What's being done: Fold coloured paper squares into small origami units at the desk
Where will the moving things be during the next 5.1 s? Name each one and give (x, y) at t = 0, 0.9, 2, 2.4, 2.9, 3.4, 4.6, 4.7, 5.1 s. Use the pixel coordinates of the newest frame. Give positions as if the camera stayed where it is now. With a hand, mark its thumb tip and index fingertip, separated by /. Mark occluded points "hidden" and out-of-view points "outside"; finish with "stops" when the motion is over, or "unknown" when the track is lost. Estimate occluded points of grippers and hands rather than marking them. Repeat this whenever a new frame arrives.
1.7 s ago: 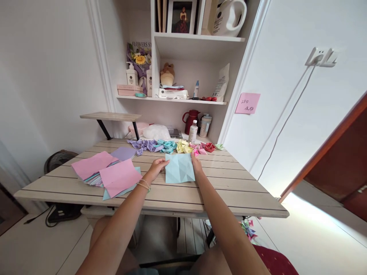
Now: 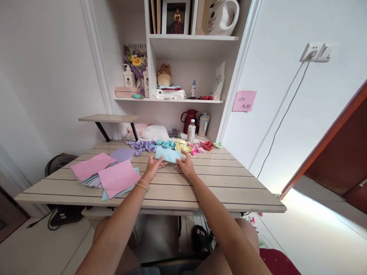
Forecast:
left hand: (164, 158)/(157, 157) (168, 162)/(167, 159) (169, 163)/(160, 153) (168, 160)/(167, 163) (163, 161)/(165, 155) (163, 159)/(165, 155) (169, 165)/(171, 161) stops
right hand: (176, 160)/(180, 153) (171, 165)/(168, 160) (172, 165)/(176, 156) (173, 163)/(172, 164) (171, 169)/(172, 154) (170, 169)/(169, 158) (170, 169)/(171, 167) stops

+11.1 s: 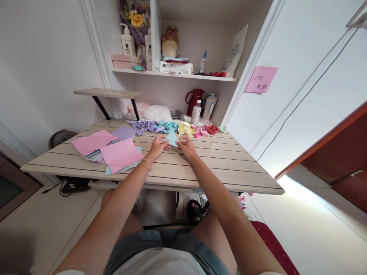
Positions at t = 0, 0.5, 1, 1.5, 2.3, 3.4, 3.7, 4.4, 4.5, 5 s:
light blue origami paper: (172, 138) (172, 138) (173, 140) (174, 146) (175, 148) (175, 142) (172, 145) stops
left hand: (171, 141)/(167, 139) (169, 139)/(168, 142) (170, 139)/(170, 142) (171, 140)/(172, 143) (173, 143)/(173, 145) (172, 144)/(170, 143) (174, 147)/(173, 143) (176, 154)/(175, 147) stops
right hand: (176, 142)/(178, 141) (175, 145)/(180, 141) (176, 142)/(177, 145) (175, 146)/(173, 145) (177, 148)/(173, 143) (179, 144)/(177, 141) (173, 150)/(172, 144) stops

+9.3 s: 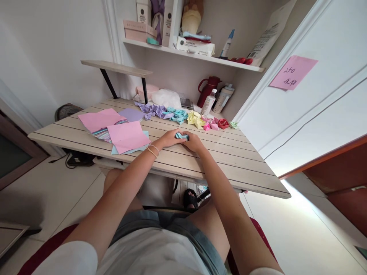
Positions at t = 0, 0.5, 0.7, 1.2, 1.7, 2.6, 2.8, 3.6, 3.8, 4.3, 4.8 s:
light blue origami paper: (182, 137) (181, 135) (182, 134) (183, 131) (183, 130) (180, 131) (180, 130) (181, 128) (181, 129) (182, 131) (182, 132)
left hand: (186, 141)/(184, 137) (185, 136)/(183, 135) (183, 133)/(182, 133) (180, 130)/(178, 130) (177, 129)/(177, 128) (180, 129)/(177, 130) (180, 130)/(177, 130) (181, 131)/(179, 130) (181, 130)/(179, 130) (182, 131)/(181, 131) (182, 133)/(181, 133)
right hand: (182, 142)/(180, 136) (180, 140)/(180, 135) (182, 136)/(182, 132) (186, 131)/(185, 132) (190, 130)/(190, 128) (184, 131)/(183, 130) (184, 131)/(183, 132) (184, 130)/(181, 133) (184, 130)/(180, 131) (183, 135)/(180, 132) (184, 137)/(180, 134)

